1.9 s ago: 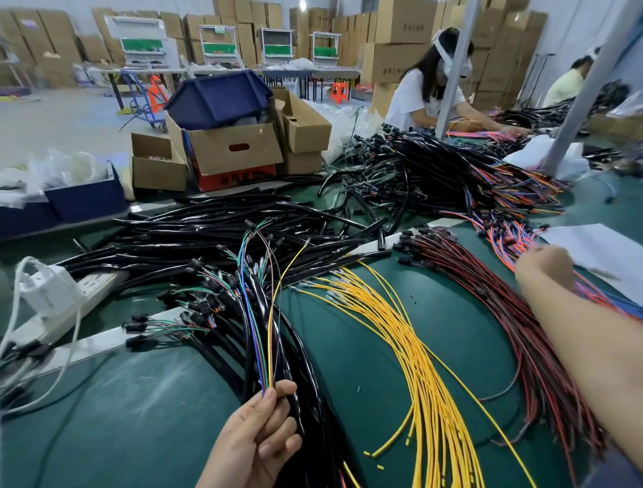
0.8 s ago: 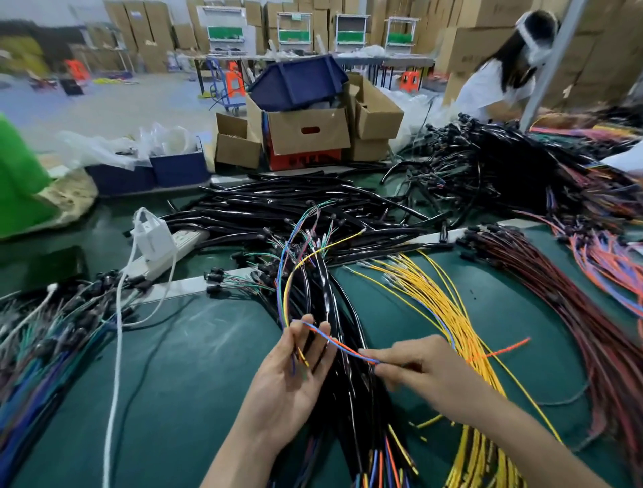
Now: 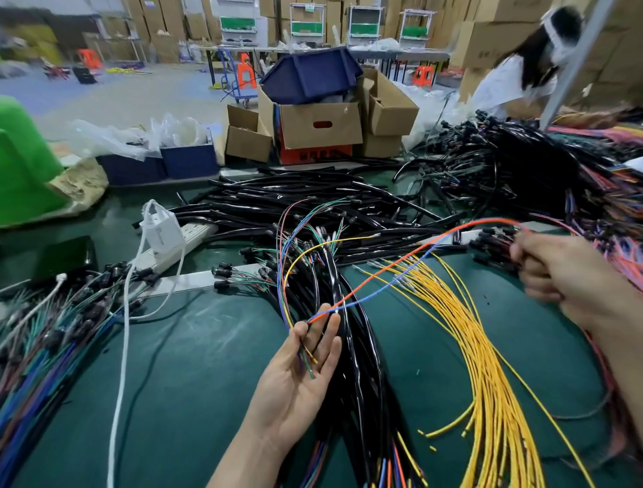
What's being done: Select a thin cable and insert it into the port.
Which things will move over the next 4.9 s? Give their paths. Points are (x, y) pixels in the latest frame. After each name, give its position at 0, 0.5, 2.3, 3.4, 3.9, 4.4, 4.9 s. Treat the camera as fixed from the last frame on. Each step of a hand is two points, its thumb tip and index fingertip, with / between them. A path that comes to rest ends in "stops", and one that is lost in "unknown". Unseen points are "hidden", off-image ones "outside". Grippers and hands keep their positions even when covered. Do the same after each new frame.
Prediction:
multicolored wire bundle: (284, 282) (300, 287) (356, 313) (384, 334) (392, 337) (398, 341) (403, 336)
orange and blue wire pair: (407, 264) (362, 269) (356, 326) (423, 331) (433, 332) (438, 336) (446, 333)
left hand: (302, 328)/(311, 330) (321, 334)/(335, 336) (271, 375)/(270, 388) (294, 330)/(283, 316) (276, 324)/(276, 310) (298, 327)/(299, 307) (296, 319)/(302, 313)
right hand: (519, 230)/(515, 256) (329, 299)/(310, 301) (438, 244)/(431, 246) (306, 335)/(289, 311) (312, 333)/(297, 310) (316, 332)/(303, 314) (318, 330)/(309, 311)

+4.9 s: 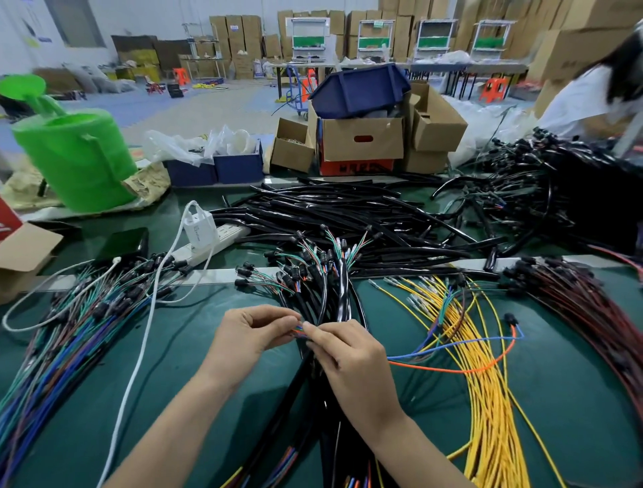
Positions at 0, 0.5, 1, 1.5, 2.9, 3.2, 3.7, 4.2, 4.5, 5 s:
multicolored wire bundle: (397, 357) (413, 357) (413, 366) (418, 364) (420, 368) (418, 364) (411, 362) (412, 360) (409, 360) (414, 361)
orange and blue wire pair: (442, 362) (454, 363) (453, 368) (455, 368) (453, 373) (450, 370) (442, 368) (442, 367) (439, 366) (445, 367)
black cable sleeve: hidden hidden (374, 247) (373, 235) (179, 414) (199, 410) (197, 407) (191, 411) stops
left hand: (294, 323)/(300, 319) (315, 319)/(319, 303) (371, 252)/(374, 249) (371, 255)/(371, 253) (306, 331)/(316, 335) (306, 335)/(317, 337) (315, 344)/(322, 341) (303, 331)/(307, 330) (309, 340)/(313, 331) (317, 349)/(317, 330)
right hand: (311, 337)/(304, 318) (335, 320)/(330, 299) (329, 334)/(330, 325) (329, 334)/(333, 334) (326, 331)/(320, 320) (323, 333)/(317, 321) (323, 332)/(313, 326) (322, 335)/(318, 335) (322, 337)/(316, 336) (326, 341)/(318, 342)

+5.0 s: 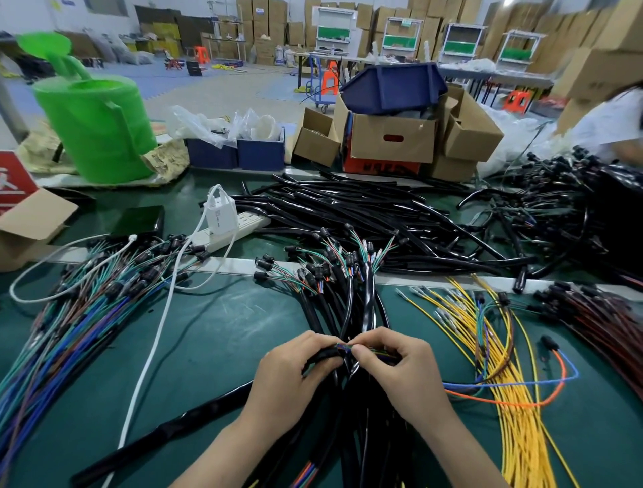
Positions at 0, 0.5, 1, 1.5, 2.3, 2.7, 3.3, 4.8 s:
multicolored wire bundle: (452, 385) (455, 385) (458, 381) (457, 379) (433, 362) (350, 348) (374, 318) (395, 348)
orange and blue wire pair: (487, 396) (490, 395) (494, 394) (493, 390) (477, 381) (458, 350) (375, 322) (397, 349)
black cable sleeve: (206, 414) (208, 411) (211, 405) (216, 408) (210, 401) (124, 411) (342, 345) (384, 370)
left hand: (344, 358)/(346, 339) (342, 361)/(345, 349) (349, 367)/(353, 348) (355, 372)/(363, 348) (345, 364)/(338, 357) (327, 345)/(309, 344) (341, 344)/(325, 358) (389, 366)/(354, 380)
right hand: (353, 350)/(346, 351) (352, 354)/(361, 360) (356, 359)/(361, 355) (357, 361)/(358, 354) (352, 367)/(349, 347) (352, 378)/(379, 360) (387, 328)/(416, 323) (384, 348)/(405, 338)

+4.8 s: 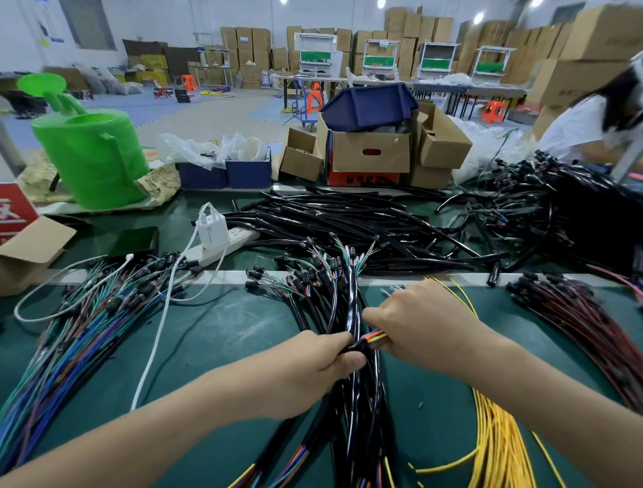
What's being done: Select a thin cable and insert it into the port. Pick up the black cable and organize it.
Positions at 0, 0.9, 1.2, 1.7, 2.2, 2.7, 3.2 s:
multicolored wire bundle: (374, 338) (385, 350) (381, 313) (374, 244) (344, 266) stops
orange and blue wire pair: (376, 339) hidden hidden hidden hidden (360, 266) (360, 266)
black cable sleeve: (355, 348) (338, 361) (341, 368) (287, 317) (293, 389) stops
green, blue and brown wire bundle: hidden hidden hidden hidden hidden (85, 339) (96, 320)
left hand: (364, 350)/(335, 365) (318, 360)/(302, 391) (329, 374)/(303, 393) (229, 386)/(256, 373) (215, 410)/(236, 368) (148, 316)/(141, 300) (134, 285)/(133, 289)
right hand: (362, 336)/(379, 326) (371, 347)/(385, 343) (359, 356)/(371, 347) (392, 258)/(395, 245) (336, 289)/(330, 269) (317, 341)/(308, 309) (321, 344)/(309, 330)

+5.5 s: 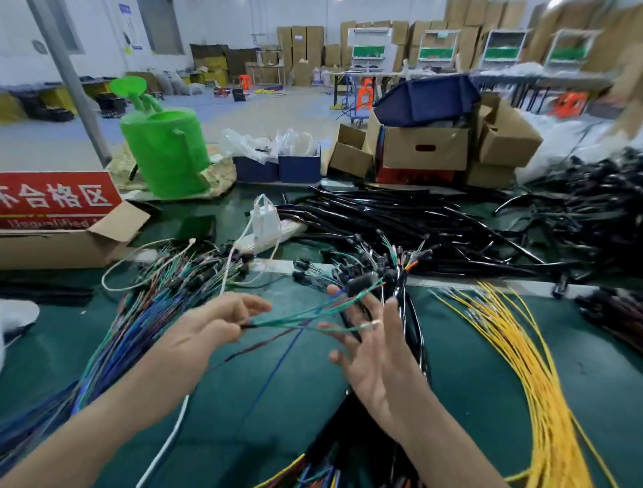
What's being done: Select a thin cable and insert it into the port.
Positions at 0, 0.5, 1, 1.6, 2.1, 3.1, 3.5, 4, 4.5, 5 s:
green, blue and brown wire bundle: hidden (316, 360) (363, 317) (361, 317) (357, 323) (354, 314) (359, 312) (355, 306) (355, 314) (362, 314)
single yellow wire: hidden hidden hidden (529, 379) (493, 249) (354, 319) (356, 317) (357, 312) (355, 324) (364, 320)
red and black wire pair: hidden hidden hidden hidden hidden hidden outside outside (402, 337) (370, 317)
right hand: (382, 299)/(337, 284) (399, 257)/(382, 269) (453, 164)/(461, 182) (492, 344)/(494, 341) (500, 204)/(495, 213) (456, 263)/(446, 264) (615, 335)/(612, 330) outside (457, 220)/(450, 221) (409, 249)/(409, 249)

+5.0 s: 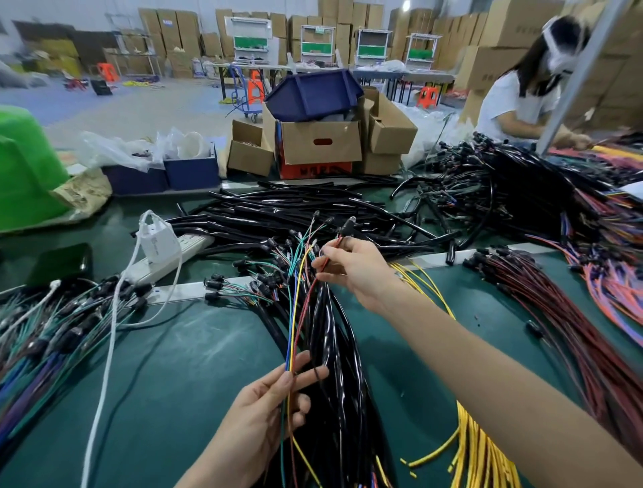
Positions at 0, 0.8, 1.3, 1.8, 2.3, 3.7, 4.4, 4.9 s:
green, blue and brown wire bundle: (290, 327) (280, 320) (299, 321) (310, 322) (327, 304) (328, 301) (323, 303) (331, 305)
single yellow wire: (293, 332) (283, 325) (305, 301) (324, 289) (349, 273) (356, 269) (348, 276) (354, 282)
red and black wire pair: (299, 327) (291, 309) (309, 296) (325, 292) (345, 289) (348, 281) (343, 287) (356, 297)
left hand: (297, 380)/(314, 359) (281, 366)/(302, 359) (288, 370)/(318, 363) (294, 377)/(321, 370) (284, 365)/(307, 362) (308, 396)/(321, 380) (313, 403)/(316, 393) (292, 384)/(294, 362)
right hand: (325, 248)/(325, 249) (314, 253)/(317, 271) (292, 297)/(294, 314) (301, 303)/(308, 310) (331, 275)/(332, 277) (319, 300)/(324, 295) (302, 341)/(307, 336) (307, 326)/(314, 325)

